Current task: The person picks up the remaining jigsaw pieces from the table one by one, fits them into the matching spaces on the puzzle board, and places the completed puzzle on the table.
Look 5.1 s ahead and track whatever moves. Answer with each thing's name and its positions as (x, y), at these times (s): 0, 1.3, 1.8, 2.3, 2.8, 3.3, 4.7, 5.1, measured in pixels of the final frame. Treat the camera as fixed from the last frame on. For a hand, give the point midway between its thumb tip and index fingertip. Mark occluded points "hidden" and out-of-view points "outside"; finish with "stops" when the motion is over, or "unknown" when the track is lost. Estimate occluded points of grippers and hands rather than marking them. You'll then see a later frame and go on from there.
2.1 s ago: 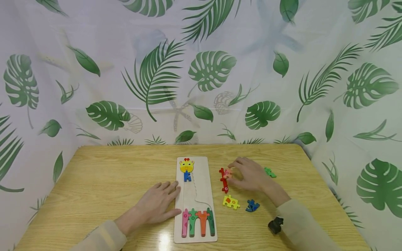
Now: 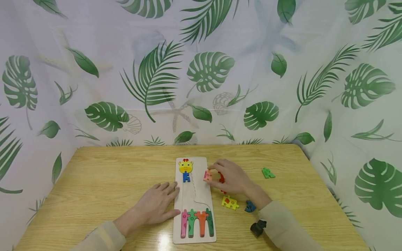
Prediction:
small salmon pink puzzle piece: (208, 176) (195, 181) (192, 182) (189, 184) (188, 186) stops
right hand: (214, 173) (200, 177) (198, 177) (196, 178) (195, 180) stops

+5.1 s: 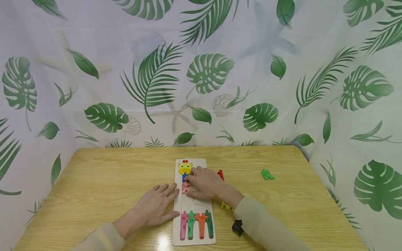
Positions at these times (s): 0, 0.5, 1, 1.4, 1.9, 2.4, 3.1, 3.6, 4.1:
right hand: (193, 181) (193, 181) (193, 182) (193, 183) (195, 182) (198, 181) (207, 179) (215, 176) (223, 175)

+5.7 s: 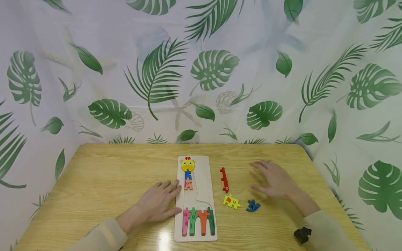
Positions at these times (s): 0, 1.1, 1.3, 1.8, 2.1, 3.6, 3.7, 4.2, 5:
small light green puzzle piece: (270, 173) (270, 173) (269, 173) (270, 174) (270, 174) (262, 176) (261, 176) (256, 177) (245, 178)
right hand: (252, 170) (261, 169) (262, 169) (264, 170) (265, 170) (259, 171) (258, 171) (253, 173) (244, 174)

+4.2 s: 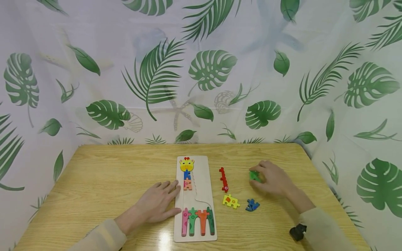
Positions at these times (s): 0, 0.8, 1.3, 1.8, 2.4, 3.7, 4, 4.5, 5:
small light green puzzle piece: (255, 176) (244, 177) (235, 178) (226, 180) (217, 182) (200, 186) (196, 189) (192, 192) (190, 193)
right hand: (252, 172) (243, 173) (235, 174) (227, 177) (218, 178) (203, 183) (199, 185) (196, 188) (194, 189)

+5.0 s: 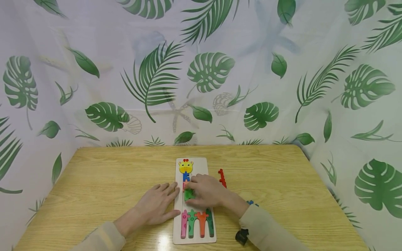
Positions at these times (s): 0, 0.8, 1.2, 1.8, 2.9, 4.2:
right hand: (193, 191) (191, 192) (191, 192) (194, 188) (209, 178) (225, 175)

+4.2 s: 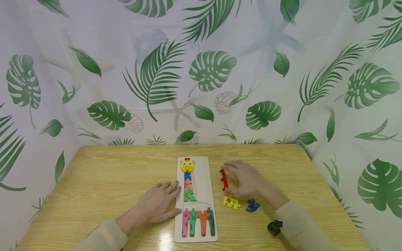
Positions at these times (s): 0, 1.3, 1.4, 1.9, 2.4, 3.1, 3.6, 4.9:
long red puzzle piece: (224, 180) (224, 180) (224, 180) (224, 180) (224, 179) (223, 178) (224, 179) (211, 180)
right hand: (227, 174) (225, 176) (225, 176) (226, 175) (228, 173) (226, 174) (227, 174) (215, 174)

